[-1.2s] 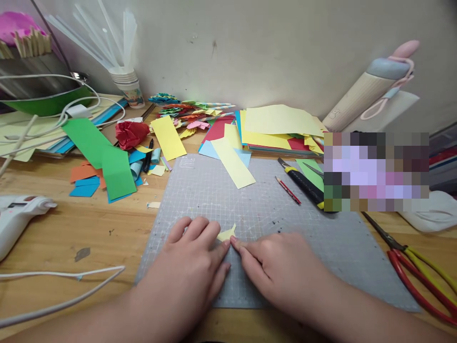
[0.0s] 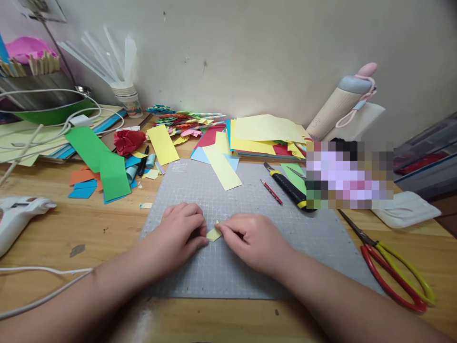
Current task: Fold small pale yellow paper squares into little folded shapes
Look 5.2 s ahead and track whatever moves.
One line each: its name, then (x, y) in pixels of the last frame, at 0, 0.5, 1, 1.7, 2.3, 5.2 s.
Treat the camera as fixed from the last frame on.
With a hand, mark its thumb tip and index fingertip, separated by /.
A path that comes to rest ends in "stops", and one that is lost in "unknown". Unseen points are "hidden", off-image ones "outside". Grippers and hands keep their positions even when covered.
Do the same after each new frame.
small folded pale yellow paper: (214, 234) (215, 223) (216, 226) (216, 230) (211, 243) (203, 231)
left hand: (206, 234)/(203, 237) (212, 225)/(205, 234) (203, 239)/(215, 231) (205, 226)/(209, 224) (215, 230)/(208, 241) (205, 217)/(193, 231)
right hand: (224, 226)/(230, 242) (216, 223)/(218, 239) (219, 221)/(224, 240) (219, 230)/(227, 240) (216, 240)/(224, 250) unknown

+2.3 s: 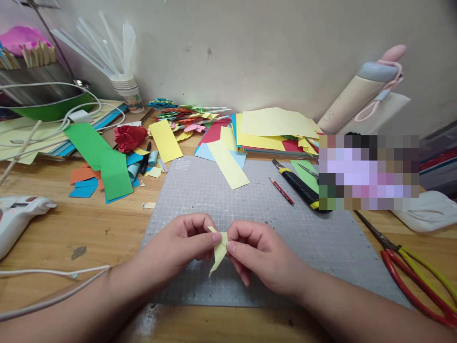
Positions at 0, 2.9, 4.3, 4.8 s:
small folded pale yellow paper: (219, 249) (210, 236) (222, 232) (223, 234)
left hand: (224, 235)/(216, 246) (213, 221)/(200, 235) (204, 240)/(229, 247) (212, 249)/(232, 252)

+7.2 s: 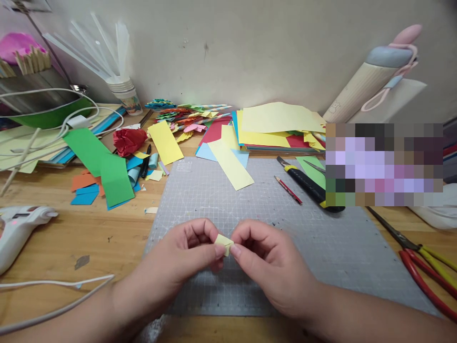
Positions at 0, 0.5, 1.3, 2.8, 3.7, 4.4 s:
small folded pale yellow paper: (224, 244) (222, 254) (223, 262) (223, 278) (224, 271) (228, 269)
left hand: (230, 247)/(220, 251) (226, 241)/(215, 250) (229, 248)/(220, 254) (225, 264)/(219, 269) (225, 259)/(216, 267) (230, 253)/(221, 263)
right hand: (229, 248)/(237, 259) (225, 247)/(228, 254) (226, 248)/(233, 260) (226, 268)/(237, 274) (225, 256)/(232, 271) (228, 254)/(237, 269)

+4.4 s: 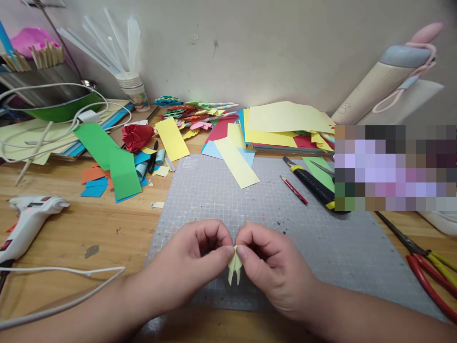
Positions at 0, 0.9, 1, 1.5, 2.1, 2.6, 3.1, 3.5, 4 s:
small folded pale yellow paper: (235, 263) (232, 237) (232, 232) (232, 235) (233, 230) (232, 231) (234, 233) (235, 235) (237, 243)
left hand: (237, 248)/(228, 257) (233, 230)/(226, 226) (232, 227)/(224, 225) (232, 231)/(222, 241) (234, 235)/(226, 252) (236, 235)/(223, 249) (238, 237)/(225, 251) (237, 240)/(223, 254) (240, 245)/(225, 257)
right hand: (234, 249)/(243, 263) (229, 243)/(240, 258) (230, 241)/(241, 256) (230, 242)/(240, 262) (229, 238)/(243, 260) (235, 236)/(241, 246) (236, 233)/(243, 247) (237, 239)/(247, 252) (239, 233)/(245, 249)

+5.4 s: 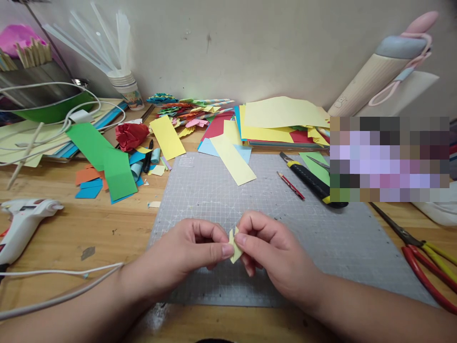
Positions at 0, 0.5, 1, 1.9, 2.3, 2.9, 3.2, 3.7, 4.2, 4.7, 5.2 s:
small folded pale yellow paper: (235, 248) (231, 242) (233, 244) (232, 236) (231, 240) (233, 239) (231, 240) (232, 242) (235, 231) (230, 229) (232, 235)
left hand: (238, 248)/(225, 263) (237, 245)/(218, 256) (233, 238)/(216, 258) (236, 242)/(222, 257) (231, 245)/(218, 261) (233, 244)/(225, 268) (228, 244)/(206, 265) (234, 246)/(209, 263) (228, 246)/(230, 238) (228, 224)/(218, 230) (236, 237)/(222, 246)
right hand: (232, 235)/(243, 248) (228, 234)/(239, 248) (232, 230)/(242, 246) (234, 230)/(238, 245) (230, 243)/(237, 251) (233, 231)/(239, 245) (231, 237)/(239, 249) (228, 243)/(242, 256) (235, 224)/(246, 238) (229, 232)/(231, 234) (234, 224)/(241, 241)

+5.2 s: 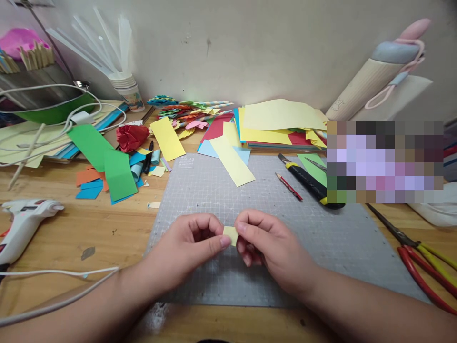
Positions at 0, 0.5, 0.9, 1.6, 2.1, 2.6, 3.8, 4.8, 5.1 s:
small folded pale yellow paper: (231, 235) (230, 231) (231, 232) (225, 226) (225, 227) (226, 230) (229, 222) (225, 242) (231, 255)
left hand: (235, 237)/(221, 246) (228, 229)/(217, 246) (231, 231)/(220, 246) (232, 232)/(224, 248) (232, 236)/(222, 252) (231, 237)/(220, 245) (226, 221)/(221, 235) (228, 234)/(221, 245) (234, 246)/(221, 253)
right hand: (233, 224)/(240, 241) (235, 221)/(241, 240) (234, 232)/(240, 245) (228, 231)/(234, 238) (230, 237)/(238, 242) (229, 233)/(241, 242) (230, 226)/(236, 251) (226, 242)/(234, 263) (233, 250)/(251, 277)

